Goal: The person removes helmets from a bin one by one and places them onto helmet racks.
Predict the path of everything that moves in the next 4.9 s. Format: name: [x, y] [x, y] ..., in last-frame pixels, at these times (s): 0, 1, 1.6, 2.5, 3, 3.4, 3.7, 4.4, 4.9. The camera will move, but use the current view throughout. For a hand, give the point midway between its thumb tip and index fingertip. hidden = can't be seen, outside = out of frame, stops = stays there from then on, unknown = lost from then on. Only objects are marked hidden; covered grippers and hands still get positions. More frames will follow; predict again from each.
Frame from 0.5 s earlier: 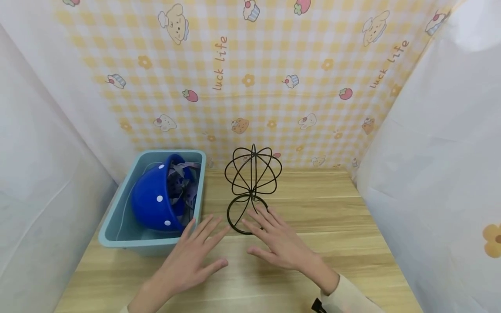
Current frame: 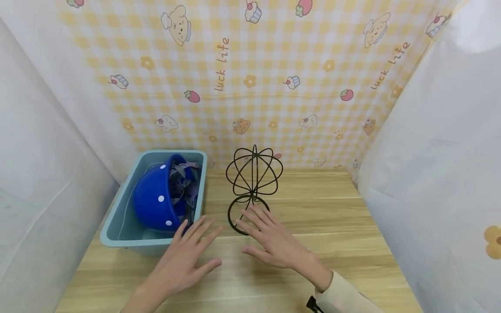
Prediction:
left hand: [219, 245] [195, 248] [184, 248] [151, 236] [103, 227] [101, 220] [107, 221] [105, 227] [106, 226]
right hand: [235, 236] [212, 236] [198, 233] [187, 231] [175, 228] [172, 225] [173, 226] [172, 221] [178, 206]

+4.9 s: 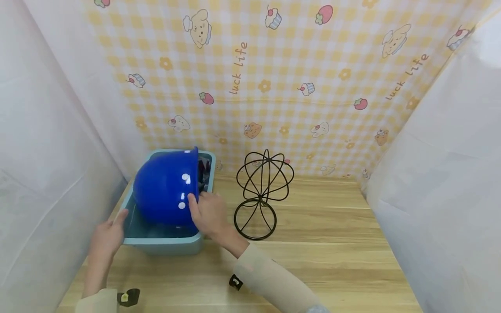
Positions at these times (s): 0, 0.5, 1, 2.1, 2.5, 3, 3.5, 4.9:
blue hard hat: [168, 188] [168, 168] [185, 161] [262, 144] [275, 150] [272, 161] [267, 172] [266, 173]
right hand: [189, 206] [199, 186] [222, 175] [295, 168] [306, 173] [298, 182] [289, 193] [274, 212]

